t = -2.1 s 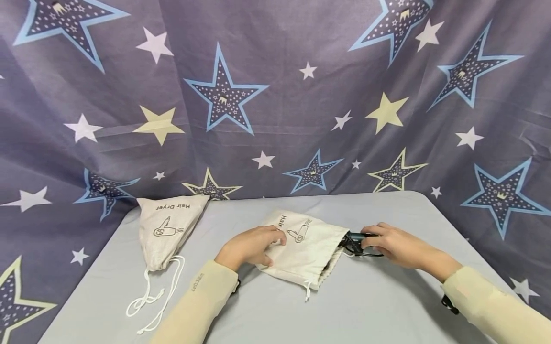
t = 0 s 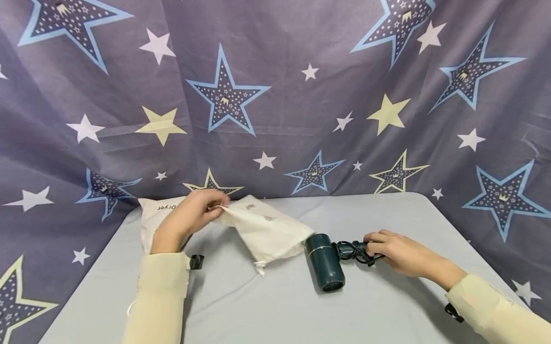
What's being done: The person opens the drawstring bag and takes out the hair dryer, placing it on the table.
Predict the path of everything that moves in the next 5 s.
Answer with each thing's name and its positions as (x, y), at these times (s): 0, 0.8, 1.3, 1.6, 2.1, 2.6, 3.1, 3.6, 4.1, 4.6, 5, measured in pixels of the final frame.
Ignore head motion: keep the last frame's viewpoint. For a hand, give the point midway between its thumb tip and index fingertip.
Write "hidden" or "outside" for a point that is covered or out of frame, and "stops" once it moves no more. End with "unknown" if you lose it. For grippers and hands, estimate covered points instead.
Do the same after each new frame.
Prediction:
cream drawstring hair dryer bag: (267, 230) (266, 243) stops
dark green hair dryer: (336, 253) (334, 252) (333, 250) (337, 240) (360, 217) (386, 202) (402, 198) (405, 200) (403, 200) (409, 204) (409, 204)
left hand: (220, 210) (243, 239) (246, 247) (248, 249) stops
right hand: (369, 255) (360, 251) (360, 252) (366, 245) (384, 229) (404, 220) (411, 217) (412, 220) (396, 213) (341, 207) (299, 217)

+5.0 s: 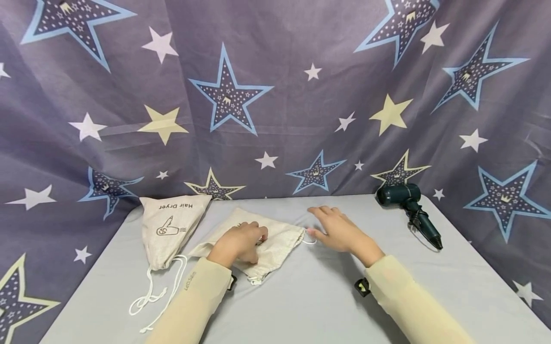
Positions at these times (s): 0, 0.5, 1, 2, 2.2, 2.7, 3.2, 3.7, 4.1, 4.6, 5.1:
cream drawstring hair dryer bag: (269, 242) (269, 242) (267, 244) (284, 234) (284, 233) (285, 232) (292, 230) (309, 226) (310, 227) (310, 226) (328, 223)
left hand: (252, 249) (255, 244) (253, 248) (258, 232) (251, 225) (217, 214) (194, 216) (175, 226) (176, 228) (177, 229) (181, 229)
right hand: (301, 218) (273, 237) (269, 253) (290, 244) (286, 241) (288, 242) (303, 238) (323, 234) (318, 228) (308, 239) (325, 234)

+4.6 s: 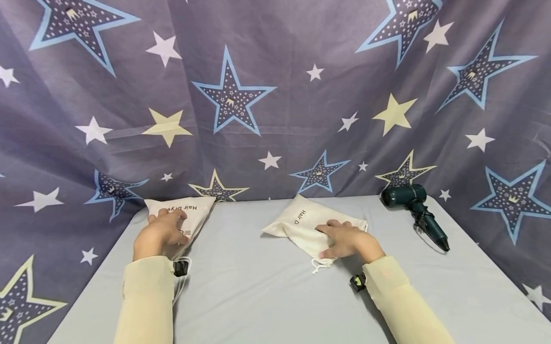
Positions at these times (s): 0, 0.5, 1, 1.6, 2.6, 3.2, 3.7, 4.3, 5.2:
cream drawstring hair dryer bag: (313, 227) (331, 224) (351, 218) (361, 217) (369, 217) stops
cream drawstring hair dryer bag: (178, 226) (178, 225) (179, 225) (190, 224) (205, 225) (215, 225) (223, 225) (235, 225) (259, 229)
left hand: (181, 230) (185, 230) (186, 230) (200, 224) (210, 228) (223, 224) (234, 225) (246, 224) (265, 233)
right hand: (311, 240) (328, 235) (347, 230) (359, 229) (356, 223) (367, 225) (365, 224) (358, 215) (344, 217)

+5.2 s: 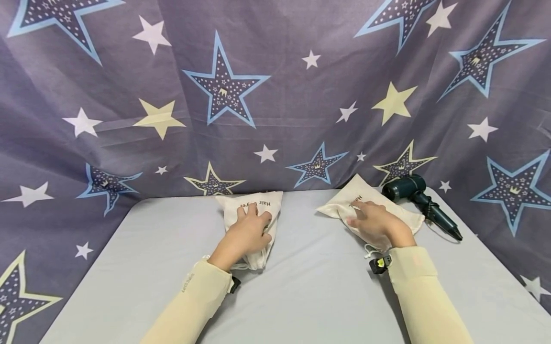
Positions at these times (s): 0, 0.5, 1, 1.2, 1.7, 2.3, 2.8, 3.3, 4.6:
cream drawstring hair dryer bag: (254, 224) (267, 229) (275, 232) (274, 232) (277, 232) (277, 232) (286, 236) (298, 240) (298, 241)
left hand: (262, 227) (273, 234) (283, 238) (282, 238) (260, 217) (252, 212) (261, 216) (273, 220) (274, 243)
right hand: (341, 210) (343, 215) (350, 220) (349, 219) (350, 219) (350, 219) (350, 219) (350, 218) (308, 232)

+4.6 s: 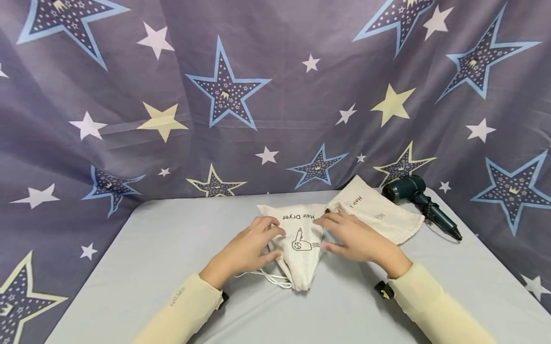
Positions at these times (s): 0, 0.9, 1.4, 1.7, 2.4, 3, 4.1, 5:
cream drawstring hair dryer bag: (299, 241) (298, 241) (298, 239) (297, 236) (295, 232) (296, 227) stops
left hand: (275, 243) (279, 256) (276, 250) (274, 235) (276, 231) (288, 244) (277, 232) (281, 237)
right hand: (309, 232) (305, 260) (305, 255) (307, 240) (302, 243) (310, 232) (309, 228) (305, 230)

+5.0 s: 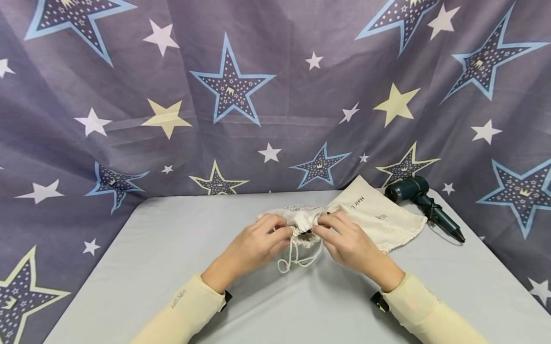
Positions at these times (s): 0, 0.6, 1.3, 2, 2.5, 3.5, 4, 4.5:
left hand: (284, 236) (273, 228) (259, 220) (276, 230) (280, 234) (262, 216) (264, 218) (252, 213)
right hand: (309, 230) (313, 233) (322, 222) (315, 227) (321, 226) (325, 222) (320, 223) (328, 220)

